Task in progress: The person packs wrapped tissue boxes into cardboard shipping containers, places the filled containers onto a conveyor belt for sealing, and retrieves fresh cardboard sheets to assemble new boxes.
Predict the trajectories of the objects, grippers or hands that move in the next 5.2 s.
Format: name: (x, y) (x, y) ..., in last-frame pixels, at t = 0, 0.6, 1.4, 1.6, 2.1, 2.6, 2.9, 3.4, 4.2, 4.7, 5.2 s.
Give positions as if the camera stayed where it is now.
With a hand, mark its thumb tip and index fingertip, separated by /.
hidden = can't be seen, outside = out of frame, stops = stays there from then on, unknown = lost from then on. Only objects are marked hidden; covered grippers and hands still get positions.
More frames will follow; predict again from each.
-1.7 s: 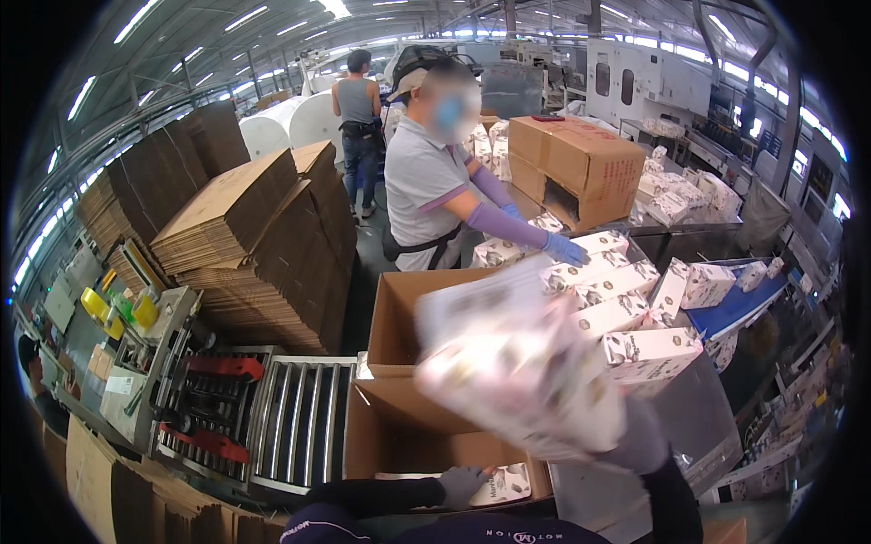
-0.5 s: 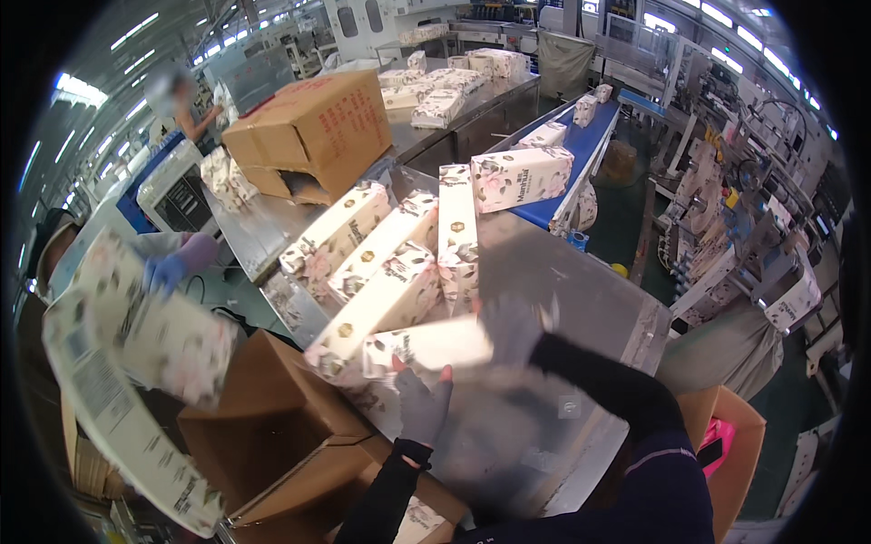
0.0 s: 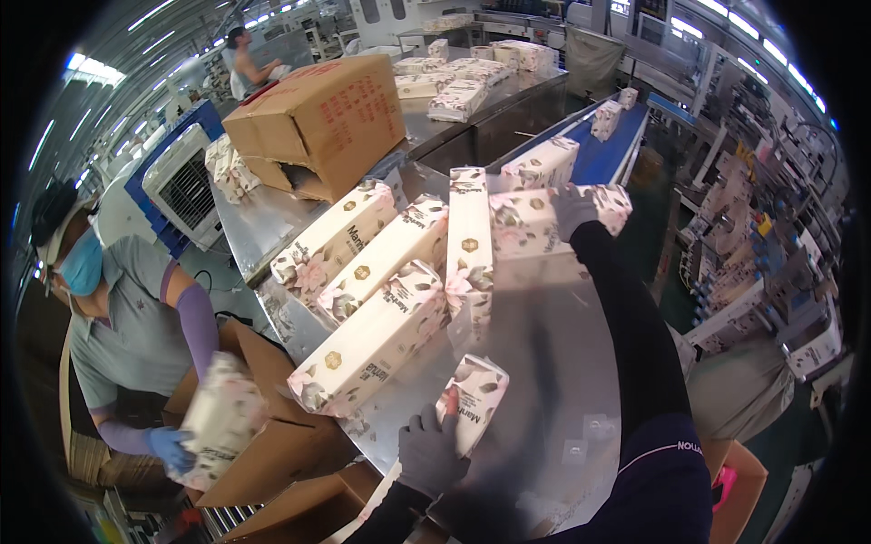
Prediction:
floral wrapped tissue pack: (442, 435) (422, 449) outside hidden hidden hidden hidden hidden hidden hidden hidden
floral wrapped tissue pack: (555, 219) (547, 327) outside outside outside outside outside stops
floral wrapped tissue pack: (606, 120) (606, 120) (606, 120) (606, 120) (606, 120) (606, 120) (606, 120) (606, 120) (533, 242) (386, 415) (406, 452)
floral wrapped tissue pack: (540, 163) (540, 163) (540, 163) (540, 163) (540, 163) (540, 163) (540, 163) (540, 163) (540, 163) (540, 163) (398, 306)
small clear plastic packet: (599, 427) (599, 427) (599, 427) (599, 427) (599, 427) (572, 445) (568, 444) hidden hidden hidden hidden
left hand: (463, 453)/(450, 391) (466, 439)/(437, 381) outside/(379, 543) outside/(377, 542) outside/(366, 540) outside/(367, 541) outside/(365, 533) (322, 521)/(326, 518) (330, 522)/(320, 512) (439, 415)/(401, 364) (438, 465)/(426, 410)
right hand: (558, 225)/(553, 189) (573, 352)/(578, 289) outside (354, 530)/(323, 517) (553, 488)/(561, 476) (555, 458)/(563, 454) (567, 451)/(560, 448) (339, 527)/(334, 516) (542, 247)/(564, 242) (467, 349)/(469, 333) (417, 323)/(406, 290)

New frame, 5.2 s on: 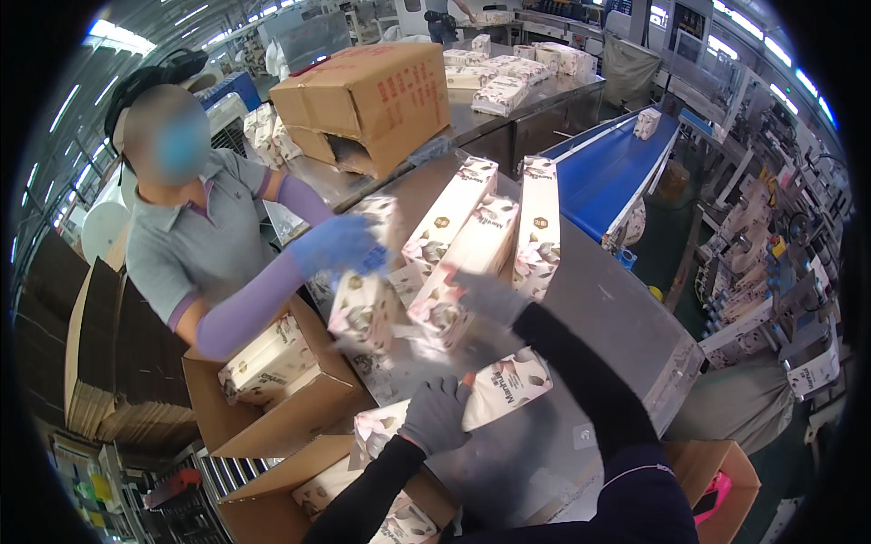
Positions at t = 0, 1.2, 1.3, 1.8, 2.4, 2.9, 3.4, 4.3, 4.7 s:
brown cardboard shipping box: (340, 499) (340, 499) (340, 499) (332, 510) (257, 534) (227, 530) (221, 535) (158, 527) outside
floral wrapped tissue pack: (456, 404) (346, 519) (344, 519) (334, 518) (334, 518) hidden hidden hidden hidden
floral wrapped tissue pack: (465, 265) (360, 410) (285, 535) (318, 478) (254, 498) hidden hidden hidden hidden
left hand: (469, 429)/(465, 374) (344, 529)/(342, 506) (354, 525)/(351, 507) (251, 532)/(248, 528) (244, 520)/(241, 522) (197, 480)/(187, 469) (221, 498)/(211, 485) (179, 498)/(173, 494) outside
right hand: (463, 293)/(456, 261) (422, 500)/(405, 425) (341, 533)/(290, 505) (349, 494)/(327, 475) outside/(274, 507) (283, 521)/(264, 489) (301, 515)/(314, 493) (189, 484)/(195, 477) (301, 534)/(300, 519)

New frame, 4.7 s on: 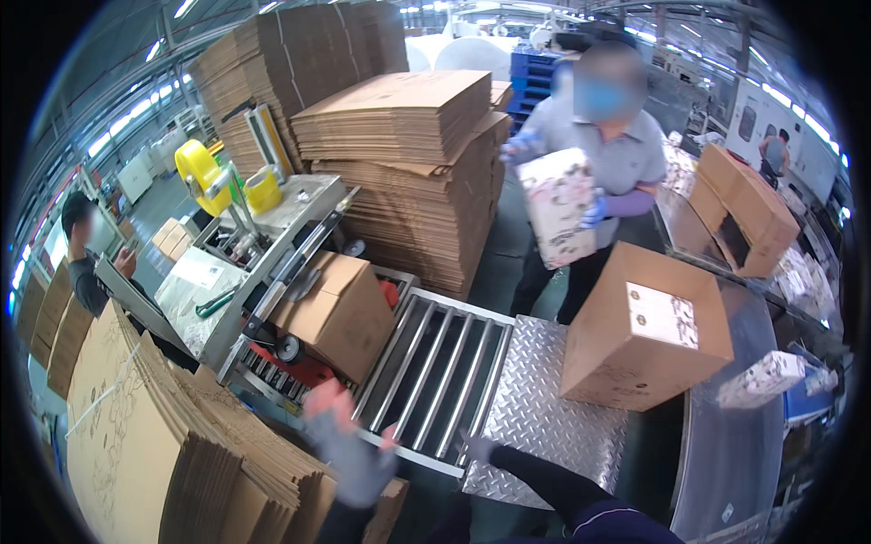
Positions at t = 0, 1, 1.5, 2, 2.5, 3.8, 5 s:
brown cardboard shipping box: hidden outside (630, 486) (631, 458) (669, 501) (565, 453) (606, 481)
left hand: (384, 427)/(335, 394) outside/(653, 542) (615, 484)/(604, 460) (615, 421)/(577, 378) (676, 476)/(667, 479) (424, 430)/(449, 436) (513, 448)/(512, 444)
right hand: (458, 446)/(466, 432) (682, 520)/(697, 517) (731, 380)/(753, 367) (725, 403)/(739, 389) (669, 520)/(688, 469) (660, 502)/(659, 472) (653, 496)/(656, 483)

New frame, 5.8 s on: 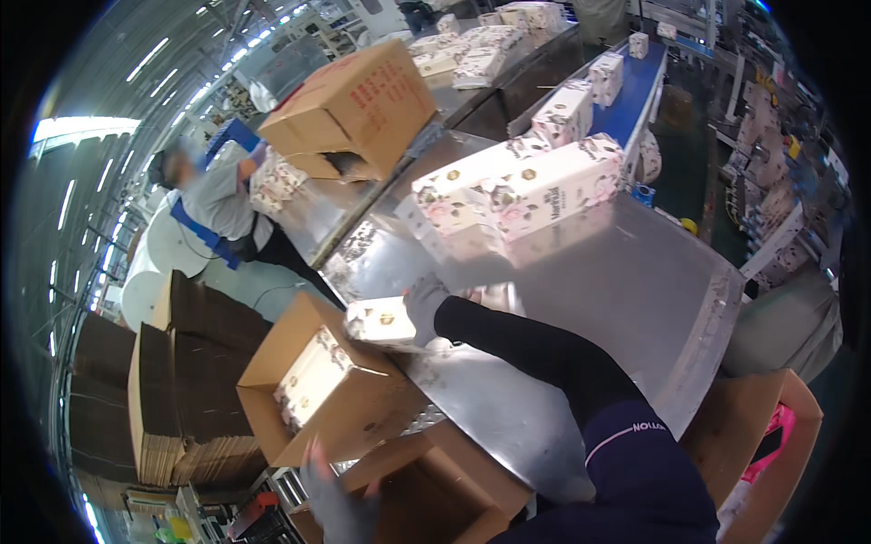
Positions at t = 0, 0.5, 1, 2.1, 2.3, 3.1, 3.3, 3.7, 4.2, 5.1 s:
floral wrapped tissue pack: (429, 317) (484, 303) (469, 419) (463, 520) (461, 521) hidden hidden hidden hidden hidden
floral wrapped tissue pack: (551, 190) (555, 180) (512, 259) (442, 494) (424, 498) (424, 498) (424, 498) hidden hidden hidden
floral wrapped tissue pack: (606, 78) (606, 78) (606, 78) (606, 78) (606, 78) (533, 370) (531, 378) (509, 475) (476, 522) hidden
floral wrapped tissue pack: (562, 112) (562, 112) (562, 112) (562, 112) (562, 112) (510, 185) (487, 223) (477, 330) outside (457, 531)
left hand: (377, 482)/(320, 439) (482, 353)/(471, 293) (457, 356)/(478, 325) (450, 517)/(435, 500) (442, 520)/(427, 513) (535, 433)/(489, 377) (531, 421)/(490, 371) (499, 514)/(488, 471) (440, 537)/(435, 516) outside/(433, 519)
right hand: (424, 342)/(422, 301) (547, 202)/(559, 156) (518, 272)/(527, 237) (468, 503)/(455, 494) (481, 330)/(482, 306) (522, 200)/(487, 176) (483, 269)/(460, 238) (507, 343)/(491, 306) (422, 523)/(390, 509) (431, 520)/(425, 511)

